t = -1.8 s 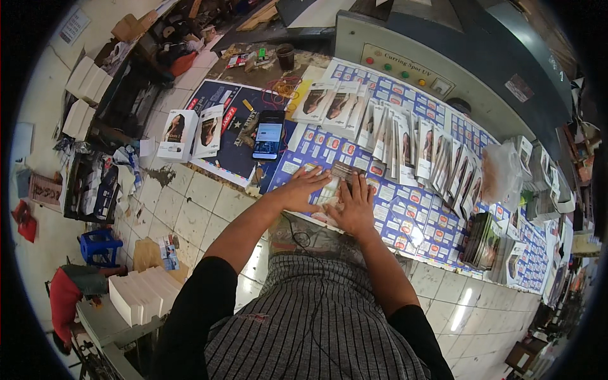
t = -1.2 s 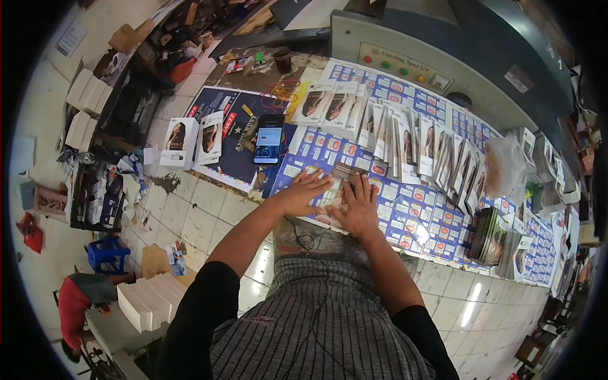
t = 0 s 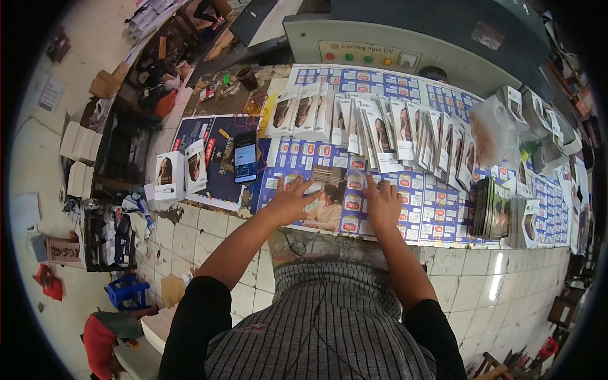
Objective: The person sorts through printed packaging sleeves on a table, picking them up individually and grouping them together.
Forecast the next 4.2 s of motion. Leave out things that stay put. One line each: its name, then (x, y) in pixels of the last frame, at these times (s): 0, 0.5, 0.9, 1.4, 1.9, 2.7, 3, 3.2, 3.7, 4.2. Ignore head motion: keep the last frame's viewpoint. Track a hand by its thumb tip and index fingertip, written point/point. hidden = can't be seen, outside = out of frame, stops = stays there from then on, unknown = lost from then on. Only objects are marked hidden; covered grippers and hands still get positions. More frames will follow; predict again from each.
folded brown photo sleeve: (324, 199) (324, 199) (324, 199) (348, 156) (430, 144) hidden hidden hidden hidden hidden
green and white photo sleeve: hidden hidden hidden hidden hidden (521, 186) (498, 194) (502, 192) (341, 189) (335, 194)
left hand: (307, 216)/(319, 190) (308, 215)/(322, 191) (311, 216)/(319, 190) (316, 215)/(314, 188) (315, 215)/(312, 189) (327, 210)/(327, 193) (322, 210)/(323, 198) (322, 208)/(323, 195) (335, 190)/(343, 183) (326, 198)/(336, 188)
right hand: (366, 190)/(368, 174) (354, 224)/(348, 214) (376, 209)/(387, 190) (365, 190)/(366, 171) (423, 160)/(446, 151) (512, 208)/(518, 203) (498, 204)/(503, 199) (502, 208)/(508, 201) (351, 209)/(360, 188) (347, 207)/(366, 179)

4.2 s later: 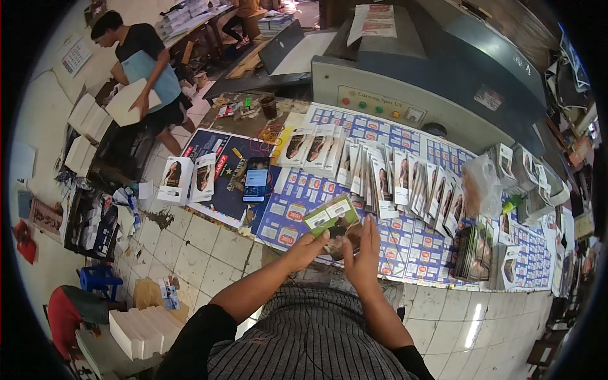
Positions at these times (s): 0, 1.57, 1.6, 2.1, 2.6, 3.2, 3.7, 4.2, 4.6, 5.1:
green and white photo sleeve: (336, 226) (318, 228) (319, 227) (337, 237) (347, 236) (345, 214) (340, 227) (342, 232) (336, 227) (344, 234)
left hand: (327, 228)/(336, 222) (311, 216)/(317, 214) (312, 216)/(318, 215) (331, 229)/(339, 227) (331, 221)/(346, 221) (323, 218)/(332, 214) (321, 213)/(336, 219) (318, 230)/(324, 221) (313, 228)/(317, 209) (338, 246)/(342, 228)
right hand: (346, 239)/(366, 216) (437, 253)/(445, 243) (436, 250)/(446, 240) (355, 244)/(359, 229) (367, 248)/(360, 245) (349, 245)/(360, 232) (356, 248)/(365, 239) (356, 240)/(358, 236) (361, 233)/(366, 228) (370, 234)/(354, 235)

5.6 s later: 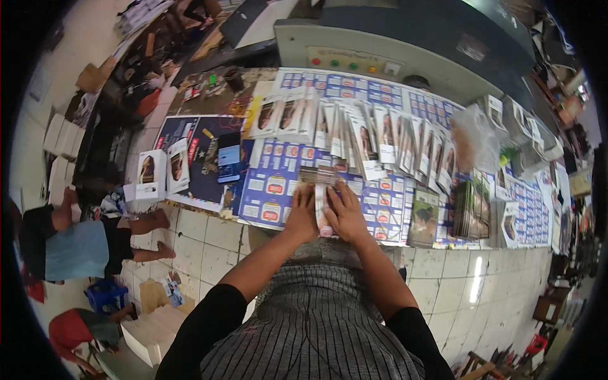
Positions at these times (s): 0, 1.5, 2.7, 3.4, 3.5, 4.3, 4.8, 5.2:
green and white photo sleeve: (318, 199) (312, 198) (307, 200) (305, 200) (305, 199) (311, 198) stops
left hand: (319, 221)/(320, 191) (292, 199)/(291, 180) (299, 211)/(298, 187) (299, 215)/(297, 188) unknown
right hand: (325, 207)/(330, 186) (314, 202)/(316, 178) (311, 204)/(314, 179) (309, 204)/(314, 179) (309, 205)/(314, 180) (368, 215)/(374, 195) (345, 215)/(340, 200) (347, 174)/(342, 159)

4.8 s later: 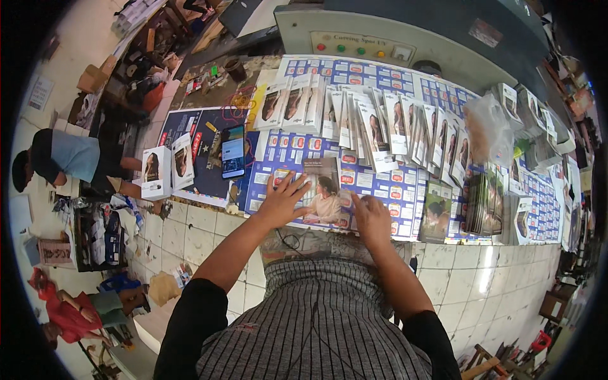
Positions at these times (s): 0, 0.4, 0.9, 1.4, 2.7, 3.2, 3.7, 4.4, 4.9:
green and white photo sleeve: (436, 211) (436, 211) (436, 211) (436, 211) (426, 214) (380, 237) (332, 196) (335, 194) (337, 192)
left hand: (308, 209)/(307, 181) (309, 208)/(311, 182) (309, 208)/(312, 185) (311, 206)/(312, 182) (306, 203)/(305, 183) (366, 236)/(370, 211) (328, 201)/(339, 195) (311, 196)/(303, 182) (332, 205)/(336, 185)
right hand: (357, 208)/(353, 193) (360, 165)/(355, 149) (368, 219)/(362, 205) (331, 205)/(334, 190) (411, 241)/(432, 215) (408, 235)/(406, 220) (340, 215)/(357, 186) (360, 190)/(364, 185) (363, 193)/(354, 190)

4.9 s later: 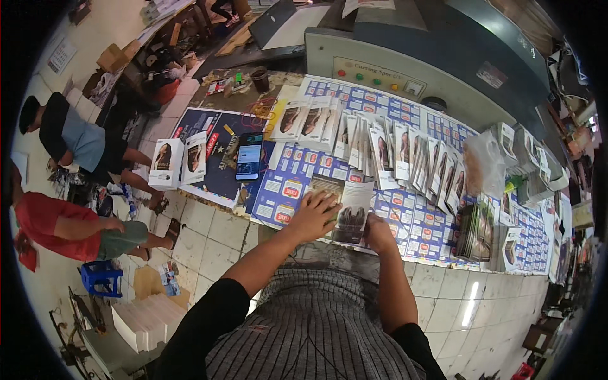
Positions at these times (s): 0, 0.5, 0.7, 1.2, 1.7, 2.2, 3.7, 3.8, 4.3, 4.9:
green and white photo sleeve: (342, 209) (325, 209) (320, 207) (322, 207) (321, 206) (322, 205) (322, 205) (322, 205) (364, 161) (381, 156)
left hand: (335, 221)/(341, 203) (306, 206)/(310, 189) (301, 207)/(307, 194) (306, 219)/(309, 195) (306, 222)/(308, 196) (305, 221)/(308, 197) (311, 223)/(315, 199) (315, 222)/(317, 198) (310, 219)/(310, 194) (301, 204)/(298, 177)
right hand: (365, 213)/(358, 209) (331, 211)/(341, 190) (322, 209)/(336, 187) (322, 210)/(337, 187) (321, 209)/(337, 186) (378, 223)/(393, 209) (376, 224)/(387, 207) (360, 222)/(372, 205) (365, 198)/(369, 180) (375, 183)/(390, 170)

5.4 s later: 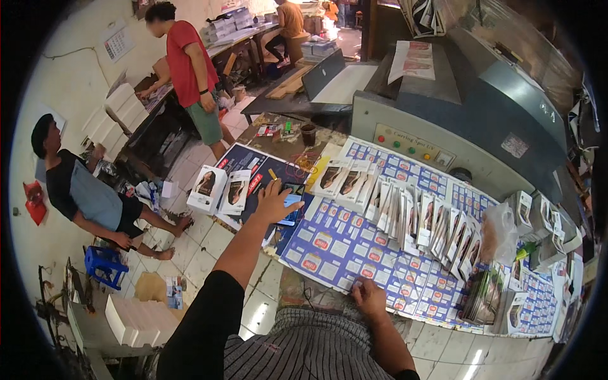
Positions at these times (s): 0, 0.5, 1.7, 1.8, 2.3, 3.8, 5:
green and white photo sleeve: hidden (491, 292) (398, 260) (364, 264) (365, 262) (376, 267) (357, 260)
left hand: (302, 203)/(289, 188) (318, 248)/(317, 230) (361, 272)/(368, 268) (361, 260)/(373, 256) (358, 268)/(367, 268) (360, 268)/(366, 266) (334, 256)/(355, 251)
right hand: (355, 286)/(360, 277) (483, 288)/(500, 286) (418, 295)/(423, 283) (375, 295)/(376, 280) (382, 285)/(405, 269) (379, 276)/(402, 262) (375, 278)/(375, 271)

